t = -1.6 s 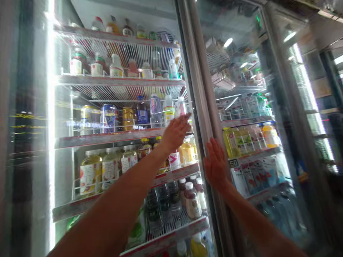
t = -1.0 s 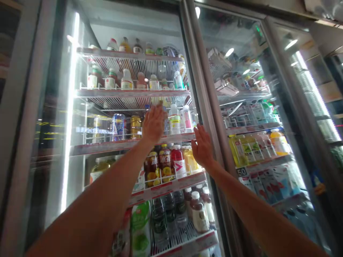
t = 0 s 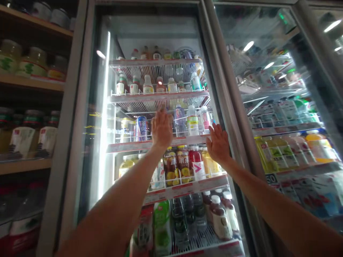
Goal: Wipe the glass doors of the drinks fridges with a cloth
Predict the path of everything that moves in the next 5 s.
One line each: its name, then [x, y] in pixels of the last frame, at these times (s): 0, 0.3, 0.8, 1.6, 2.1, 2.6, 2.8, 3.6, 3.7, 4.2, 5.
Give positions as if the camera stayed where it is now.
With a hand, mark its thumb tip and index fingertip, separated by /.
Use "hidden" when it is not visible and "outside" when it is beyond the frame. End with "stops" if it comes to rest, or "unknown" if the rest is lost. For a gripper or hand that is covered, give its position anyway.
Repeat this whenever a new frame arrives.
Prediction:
small grey-beige cloth: [162, 109] [120, 115] [93, 126] [111, 125] [96, 133] [99, 134] [132, 125] [188, 109] [167, 115] [197, 111] [182, 127]
left hand: [168, 123]/[169, 114] [138, 123]/[134, 113] [110, 136]/[108, 122] [127, 138]/[126, 127] [116, 141]/[110, 130] [118, 144]/[109, 131] [143, 143]/[134, 125] [129, 150]/[121, 137] [128, 151]/[121, 137] [143, 144]/[134, 131] unknown
right hand: [206, 137]/[207, 126] [188, 132]/[188, 120] [182, 136]/[181, 123] [183, 136]/[182, 124] [183, 137]/[182, 125] [183, 137]/[182, 125] [172, 140]/[168, 126] [182, 124]/[182, 114] [171, 131]/[167, 121] [196, 126]/[194, 116] [187, 141]/[183, 130]

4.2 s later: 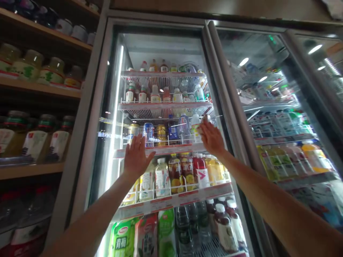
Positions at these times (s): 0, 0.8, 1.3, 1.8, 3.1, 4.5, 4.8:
small grey-beige cloth: [205, 120] [191, 135] [213, 133] [221, 135] [204, 156] [242, 187] [197, 214]
right hand: [203, 134]/[201, 125] [195, 148]/[191, 138] [206, 148]/[205, 137] [211, 150]/[212, 139] [204, 174]/[202, 160] [230, 205]/[231, 189] [207, 236]/[197, 219]

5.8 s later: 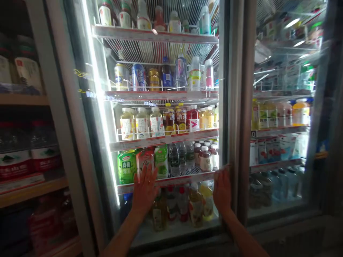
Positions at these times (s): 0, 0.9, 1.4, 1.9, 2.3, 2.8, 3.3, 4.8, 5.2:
small grey-beige cloth: [226, 170] [168, 144] [144, 148] [117, 174] [98, 177] [94, 150] [113, 111] [198, 90] [175, 88]
left hand: [156, 181]/[157, 167] [128, 188]/[129, 174] [111, 192]/[110, 176] [100, 195]/[100, 178] [90, 189]/[88, 171] [84, 173]/[79, 157] [98, 152]/[90, 136] [137, 114]/[130, 103] [137, 115]/[130, 103]
right hand: [213, 181]/[216, 172] [171, 165]/[162, 156] [150, 170]/[140, 161] [127, 178]/[113, 174] [110, 184]/[98, 180] [104, 160]/[93, 157] [118, 134]/[108, 127] [196, 105]/[193, 94] [182, 103]/[176, 92]

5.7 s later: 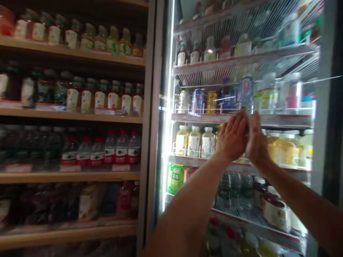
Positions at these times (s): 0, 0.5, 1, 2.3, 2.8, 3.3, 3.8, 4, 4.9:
small grey-beige cloth: [242, 113] [175, 106] [170, 100] [192, 104] [171, 105] [171, 114] [194, 117] [209, 121] [203, 132]
left hand: [244, 134]/[242, 120] [192, 117]/[187, 107] [188, 110]/[184, 100] [200, 121]/[200, 110] [189, 118]/[187, 108] [186, 128]/[184, 117] [199, 134]/[200, 123] [205, 138]/[208, 127] [199, 148]/[204, 137]
right hand: [251, 127]/[251, 111] [270, 134]/[273, 118] stops

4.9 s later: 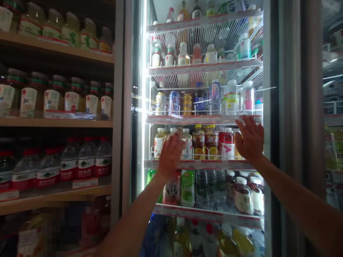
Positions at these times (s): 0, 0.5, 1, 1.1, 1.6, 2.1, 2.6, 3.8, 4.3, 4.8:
small grey-beige cloth: [179, 134] [166, 133] [153, 134] [169, 134] [183, 138] [184, 151] [185, 158] [190, 198] [182, 183] [185, 147]
left hand: [176, 150]/[180, 139] [174, 150]/[176, 139] [170, 150]/[168, 138] [177, 152]/[177, 140] [182, 155]/[186, 145] [177, 165]/[181, 156] [179, 173]/[185, 165] [175, 206]/[183, 200] [170, 193]/[179, 186] [185, 166]/[191, 157]
right hand: [235, 133]/[236, 120] [218, 150]/[215, 136] [219, 151]/[218, 137] [219, 151]/[219, 137] [219, 151]/[218, 137] [218, 153]/[219, 139] [218, 153]/[218, 139] [210, 175]/[207, 162] [216, 181]/[214, 167] [229, 183]/[229, 168]

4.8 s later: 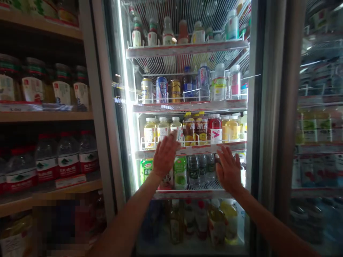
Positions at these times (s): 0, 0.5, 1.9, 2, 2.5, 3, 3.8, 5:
small grey-beige cloth: [175, 135] [159, 108] [222, 82] [196, 83] [197, 96] [230, 110] [214, 148] [215, 175]
left hand: [176, 153]/[181, 143] [174, 129]/[176, 116] [176, 139]/[164, 121] [175, 138]/[163, 120] [175, 137]/[164, 119] [178, 152]/[170, 135] [183, 176]/[179, 161] [183, 194]/[181, 178]
right hand: [217, 164]/[217, 150] [221, 158]/[222, 144] [202, 99]/[202, 91] [203, 100]/[200, 91] [208, 111]/[203, 101] [223, 130]/[221, 119] [216, 166]/[211, 154] [223, 193]/[215, 180]

